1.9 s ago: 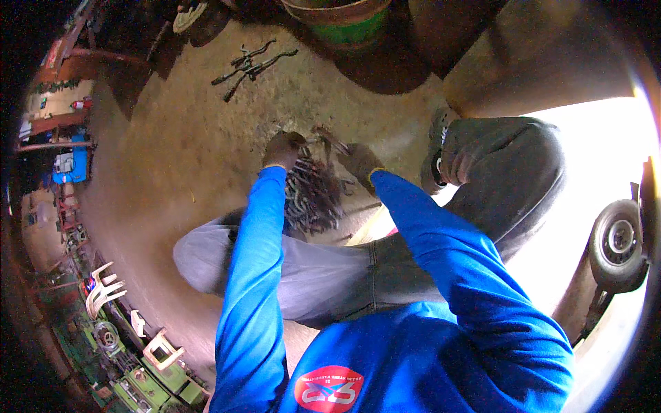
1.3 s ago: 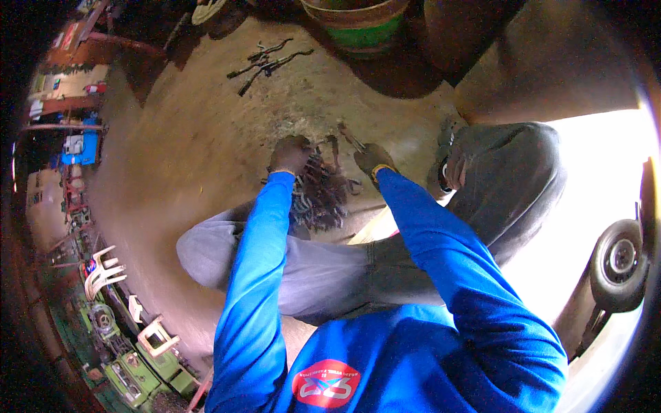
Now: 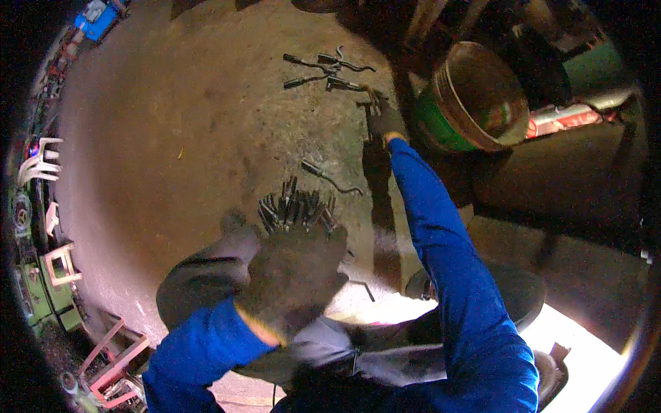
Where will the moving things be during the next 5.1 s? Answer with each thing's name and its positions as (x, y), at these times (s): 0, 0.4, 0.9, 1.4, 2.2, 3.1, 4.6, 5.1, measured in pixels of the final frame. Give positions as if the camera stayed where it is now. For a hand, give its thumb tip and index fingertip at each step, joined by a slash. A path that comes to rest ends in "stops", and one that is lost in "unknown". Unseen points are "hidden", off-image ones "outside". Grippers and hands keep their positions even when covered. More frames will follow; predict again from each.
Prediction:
chipping hammer: (375, 103) (360, 104) (375, 183) (429, 193) (417, 212) (409, 211) (376, 196) (389, 195)
bent metal rod with sleeve: (356, 87) (345, 101) (378, 187) (388, 208) (362, 213) (352, 215) (361, 202) (374, 206)
left hand: (341, 278)/(339, 237) (342, 272)/(345, 245) (360, 258)/(349, 242) (381, 217)/(376, 208) (350, 215)/(343, 205) (338, 194)/(328, 185) (342, 185)/(336, 180) (354, 192)/(347, 184)
right hand: (370, 110)/(378, 99) (364, 109)/(358, 99) (381, 206)/(382, 190) (409, 205)/(412, 201) (402, 221)/(394, 226) (396, 221)/(396, 226) (367, 222)/(370, 216) (377, 217)/(381, 216)

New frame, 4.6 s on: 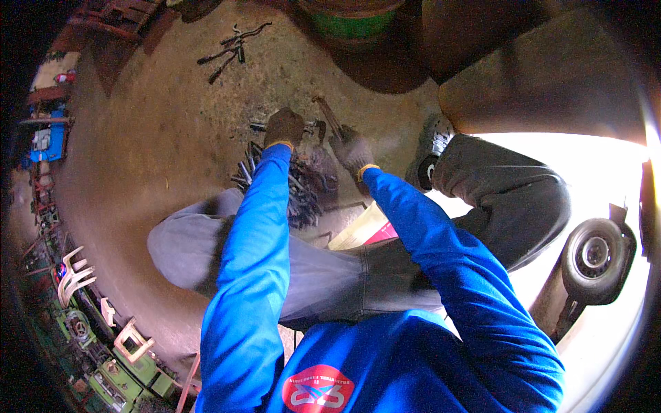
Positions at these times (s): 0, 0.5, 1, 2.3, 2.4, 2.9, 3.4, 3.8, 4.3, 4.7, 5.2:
chipping hammer: (329, 116) (340, 108) (332, 123) (331, 115) (334, 125) (339, 116) (326, 130) (340, 125) (329, 123) (337, 121) (333, 132)
left hand: (298, 124)/(293, 123) (309, 123)/(301, 121) (301, 121)/(296, 120) (300, 124)/(298, 119) (303, 122)/(303, 117) (302, 122)/(303, 116) (302, 132)/(302, 125) (305, 131)/(306, 127) (300, 136)/(305, 132) stops
right hand: (331, 142)/(337, 137) (338, 133)/(345, 131) (333, 141)/(339, 137) (330, 138)/(334, 136) (334, 140)/(338, 137) (336, 139)/(342, 137) (333, 146)/(339, 142) (340, 142)/(348, 142) (333, 141)/(342, 143) (342, 142)/(351, 145) (337, 145)/(344, 146)

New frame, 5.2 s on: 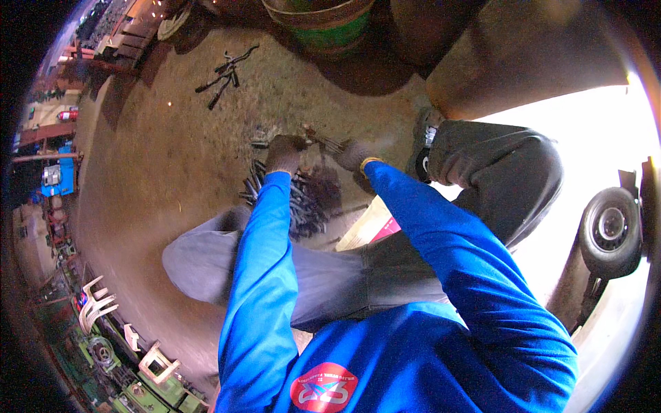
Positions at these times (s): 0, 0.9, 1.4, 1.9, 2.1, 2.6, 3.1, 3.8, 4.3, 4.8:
chipping hammer: (324, 141) (329, 133) (328, 124) (317, 138) (319, 121) (316, 138) (314, 125) (322, 134) (318, 127) (323, 138)
bent metal rod with sleeve: (312, 141) (312, 139) (311, 137) (303, 139) (302, 139) (303, 143) (296, 141) (300, 139) (302, 140) (308, 140)
left hand: (297, 149)/(302, 146) (298, 146)/(300, 143) (297, 143)/(292, 137) (295, 141)/(293, 138) (294, 146)/(289, 144) (296, 146)/(293, 144) (288, 151)/(285, 134) (283, 144)/(279, 145) (282, 145)/(278, 140) (301, 142)/(300, 139)
right hand: (330, 154)/(338, 154) (331, 153)/(339, 147) (330, 146)/(336, 145) (325, 153)/(330, 150) (321, 147)/(325, 140) (323, 149)/(328, 148) (317, 145)/(322, 145) (322, 150)/(329, 148) (315, 150)/(321, 148) (326, 150)/(333, 149)

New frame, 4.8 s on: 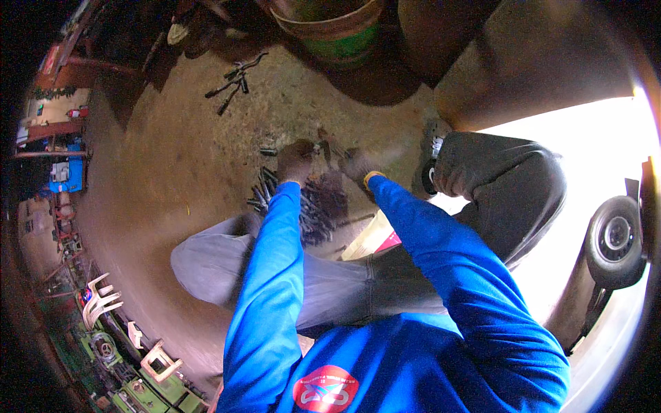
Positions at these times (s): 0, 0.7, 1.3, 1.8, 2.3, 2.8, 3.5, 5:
chipping hammer: (333, 146) (344, 144) (367, 132) (316, 114) (305, 143) (233, 91) (292, 112) (246, 91)
bent metal rod with sleeve: (318, 147) (328, 157) (323, 194) (331, 183) stops
left hand: (310, 148)/(309, 145) (320, 173)/(319, 172) (313, 222)/(306, 210) (275, 239)/(271, 233) (286, 264)/(282, 255) (253, 242)/(249, 233) (254, 244)/(247, 233) (255, 229)/(255, 223)
right hand: (336, 158)/(342, 157) (347, 159)/(357, 158) (354, 149)/(360, 151) (320, 141)/(326, 136) (332, 143)/(339, 142) (247, 87)/(239, 83) (306, 110)/(298, 101) (263, 96)/(261, 87)

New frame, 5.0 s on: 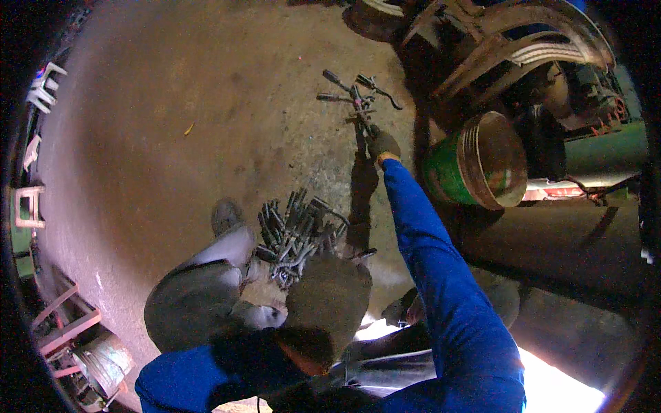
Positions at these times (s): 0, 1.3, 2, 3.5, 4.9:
chipping hammer: (364, 117) (377, 200) (371, 203) (384, 201) (382, 196)
bent metal rod with sleeve: (353, 97) (377, 130) (349, 125) (370, 195) (370, 194)
left hand: (353, 293)/(350, 285) (344, 164)/(339, 159) (345, 147)/(332, 150) (360, 181)/(362, 176) (360, 179)/(351, 173)
right hand: (370, 138)/(373, 128) (379, 213)/(379, 204) (373, 222)/(374, 210) (375, 218)/(378, 216) (368, 218)/(369, 214)

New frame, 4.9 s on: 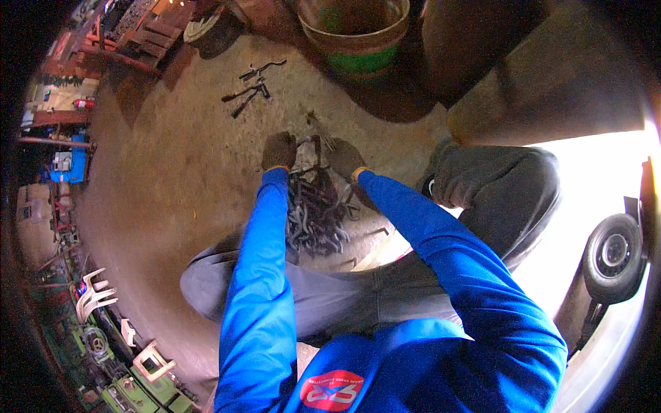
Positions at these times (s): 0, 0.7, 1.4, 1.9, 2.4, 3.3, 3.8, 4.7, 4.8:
chipping hammer: (321, 130) (318, 125) (331, 115) (329, 120) (326, 122) (314, 128) (320, 125) (315, 129) (316, 121)
left hand: (293, 137)/(287, 140) (286, 136)/(280, 142) (298, 139)/(287, 131) (291, 129)/(285, 134) (292, 128)/(281, 136) (282, 129)/(277, 134) (285, 129)/(276, 137) (291, 132)/(281, 134) (290, 135)/(281, 135)
right hand: (326, 155)/(330, 150) (323, 146)/(329, 145) (328, 138)/(333, 135) (328, 143)/(335, 138) (324, 143)/(331, 137) (316, 144)/(320, 143) (317, 145)/(322, 139) (316, 141)/(323, 144) (316, 142)/(323, 146)

